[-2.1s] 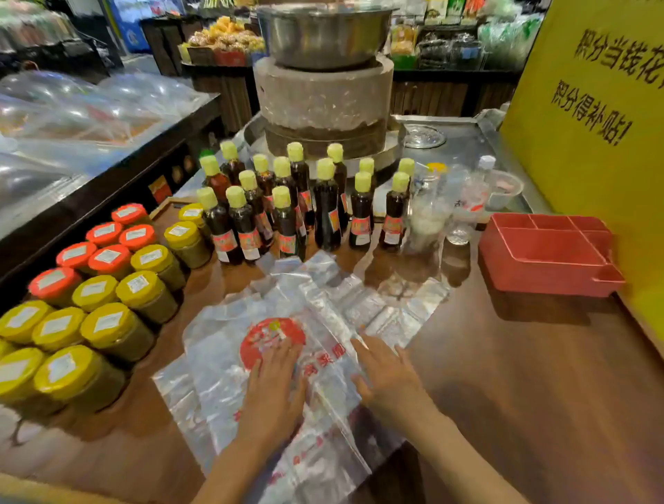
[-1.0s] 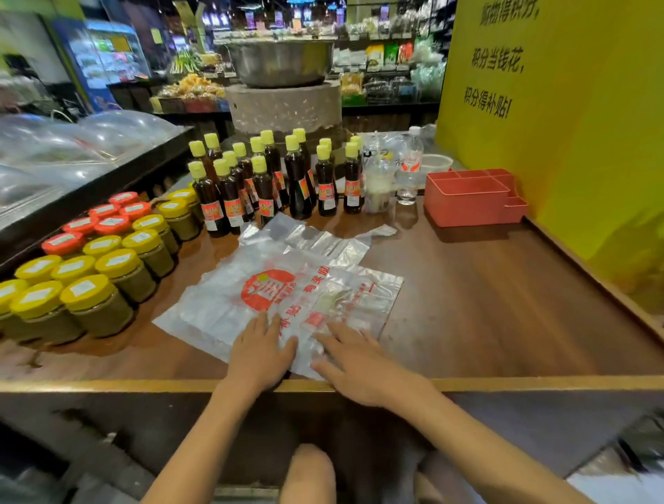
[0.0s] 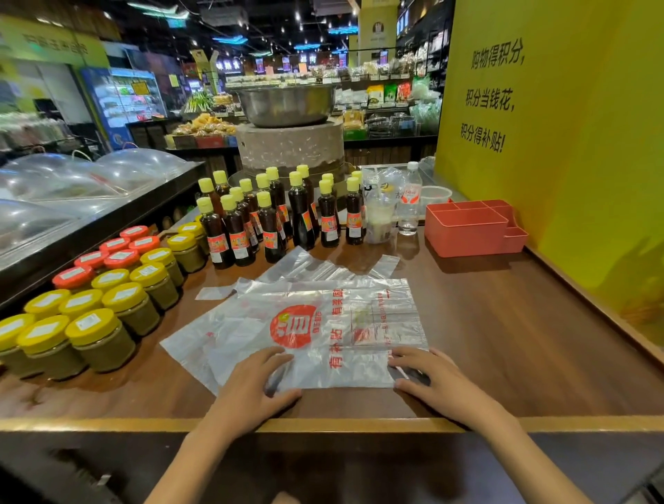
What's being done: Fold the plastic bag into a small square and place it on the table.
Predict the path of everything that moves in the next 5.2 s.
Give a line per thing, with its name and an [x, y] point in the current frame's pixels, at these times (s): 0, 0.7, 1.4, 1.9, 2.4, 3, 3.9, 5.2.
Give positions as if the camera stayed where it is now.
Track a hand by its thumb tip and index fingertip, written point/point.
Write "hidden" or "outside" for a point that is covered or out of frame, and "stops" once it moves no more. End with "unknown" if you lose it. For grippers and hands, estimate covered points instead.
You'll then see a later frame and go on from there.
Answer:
clear plastic bag with red logo: [322, 330] [324, 325] [329, 341] [331, 339] [332, 340] [332, 339] [328, 335] [335, 347]
left hand: [301, 388]/[294, 353] [284, 367]/[294, 365] [243, 367]/[247, 371] [281, 347]/[285, 328] [307, 372]/[314, 341] [287, 369]/[287, 338] [268, 366]/[275, 362] [321, 365]/[325, 335]
right hand: [394, 377]/[386, 360] [388, 390]/[388, 357] [430, 339]/[432, 348] [424, 352]/[429, 332] [379, 362]/[374, 328] [403, 369]/[406, 335] [428, 363]/[426, 359] [350, 372]/[351, 343]

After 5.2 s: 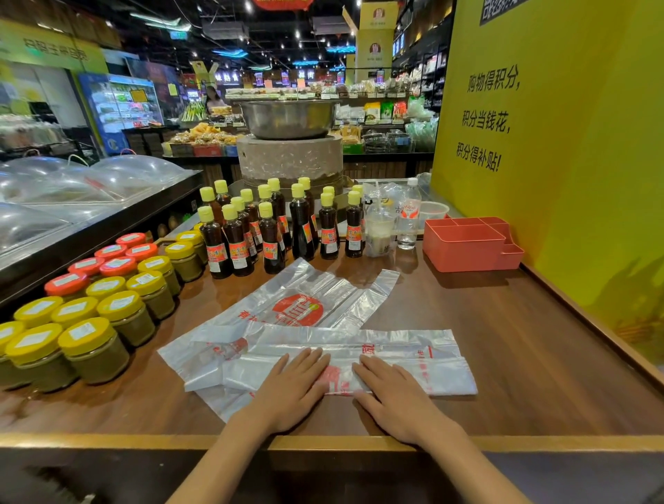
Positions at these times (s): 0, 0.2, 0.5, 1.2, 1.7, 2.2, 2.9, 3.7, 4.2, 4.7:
clear plastic bag with red logo: [337, 362] [337, 362] [337, 363] [343, 368] [341, 366] [326, 375] [327, 369] [311, 369] [313, 380] [309, 335]
left hand: [324, 380]/[327, 349] [304, 380]/[302, 346] [286, 378]/[272, 342] [338, 398]/[334, 354] [323, 381]/[335, 356] [300, 378]/[307, 367] [328, 375]/[324, 346] [260, 367]/[249, 343] [281, 379]/[269, 369] [292, 339]/[282, 349]
right hand: [354, 387]/[353, 357] [372, 384]/[372, 352] [422, 376]/[434, 344] [405, 399]/[406, 362] [404, 405]/[404, 360] [404, 376]/[412, 381] [338, 377]/[333, 353] [420, 362]/[425, 337] [425, 355]/[432, 339] [380, 362]/[373, 338]

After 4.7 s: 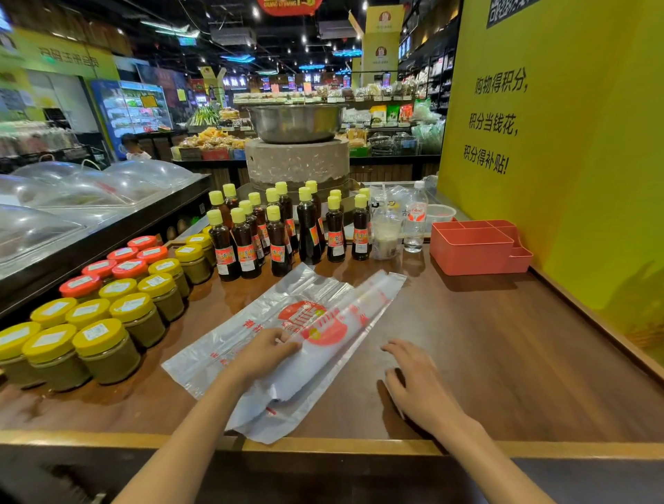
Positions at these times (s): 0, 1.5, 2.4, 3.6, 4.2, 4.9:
clear plastic bag with red logo: [316, 338] [346, 371] [346, 330] [344, 324] [344, 327] [347, 329]
left hand: [300, 342]/[290, 351] [337, 375]/[346, 354] [335, 356]/[333, 364] [335, 364]/[339, 357] [337, 363]/[339, 358] [345, 369]/[346, 327]
right hand: [387, 365]/[380, 341] [358, 374]/[348, 353] [360, 361]/[353, 360] [348, 351]/[338, 342] [347, 329]/[351, 304] [356, 356]/[357, 329]

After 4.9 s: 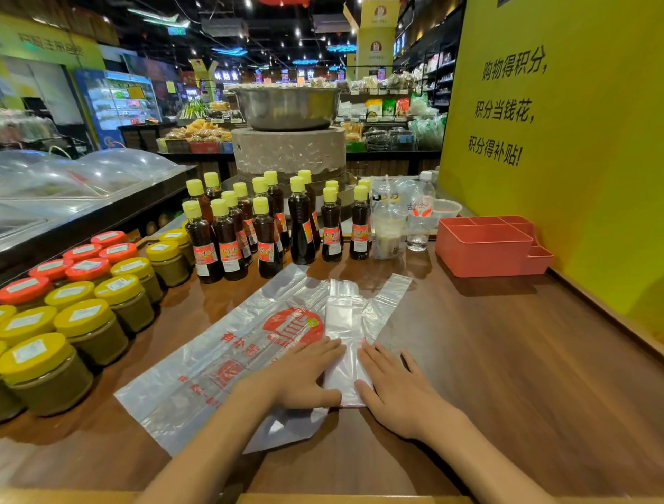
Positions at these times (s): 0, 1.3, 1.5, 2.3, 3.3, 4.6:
clear plastic bag with red logo: [348, 343] [345, 340] [348, 333] [348, 345] [344, 360] [350, 378]
left hand: [345, 394]/[346, 340] [341, 379]/[346, 342] [330, 356]/[336, 359] [331, 353]/[330, 343] [338, 364]/[335, 346] [352, 402]/[351, 338]
right hand: [358, 378]/[359, 342] [369, 355]/[354, 346] [366, 346]/[358, 356] [359, 353]/[362, 318] [359, 356]/[349, 348] [381, 363]/[356, 340]

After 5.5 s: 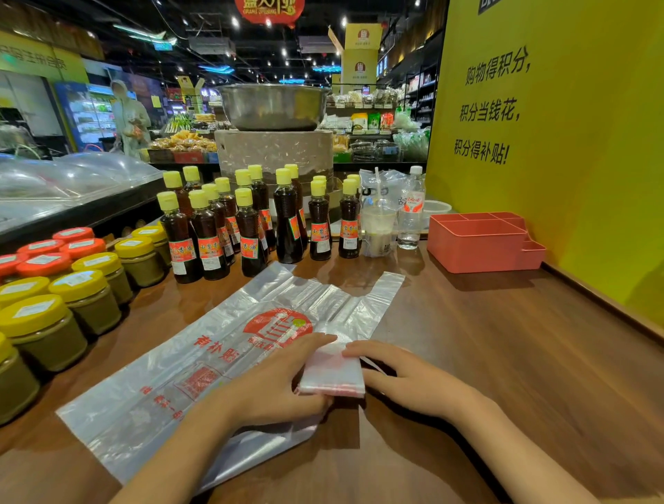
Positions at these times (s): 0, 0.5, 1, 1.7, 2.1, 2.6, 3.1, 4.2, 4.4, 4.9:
clear plastic bag with red logo: [333, 370] [346, 332] [346, 346] [346, 364] [347, 364] [359, 357] [367, 342] [552, 308] [550, 294] [540, 276]
left hand: [333, 398]/[341, 335] [325, 340]/[329, 343] [334, 354]/[330, 348] [342, 373]/[338, 355] [339, 375]/[337, 333] [332, 378]/[334, 344] [336, 378]/[346, 345] [496, 358]/[485, 324] [497, 356]/[485, 323] [501, 354]/[487, 319]
right hand: [358, 367]/[340, 348] [356, 345]/[345, 334] [361, 351]/[361, 328] [358, 365]/[342, 331] [352, 371]/[346, 335] [387, 349]/[369, 342] [349, 378]/[351, 352] [529, 328]/[530, 321] [530, 311]/[536, 315] [522, 292]/[523, 284]

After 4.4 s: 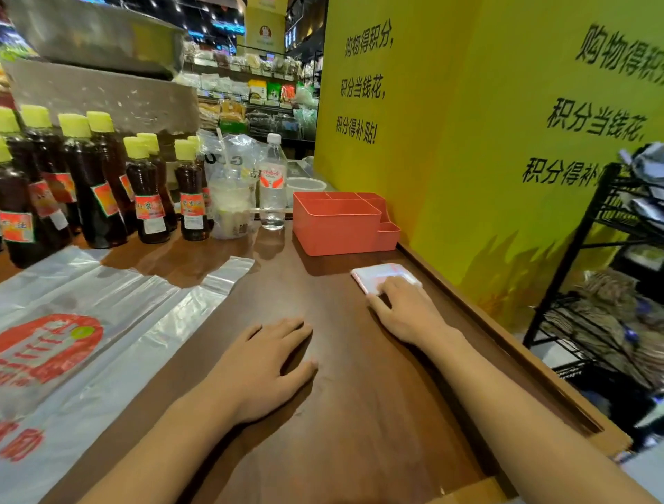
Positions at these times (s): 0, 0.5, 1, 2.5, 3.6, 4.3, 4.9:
clear plastic bag with red logo: [384, 277] [383, 258] [381, 255] [380, 274] stops
clear plastic bag with red logo: [73, 353] [73, 353] [73, 353] outside [96, 387] [74, 434] [107, 408]
left hand: [318, 353]/[317, 314] [314, 353]/[318, 309] [317, 353]/[318, 312] outside outside outside outside
right hand: [371, 294]/[380, 298] [371, 274]/[376, 265] [370, 271]/[377, 253] [60, 484]/[107, 426] [202, 406]/[226, 396] [264, 426]/[288, 426] outside/[29, 437]

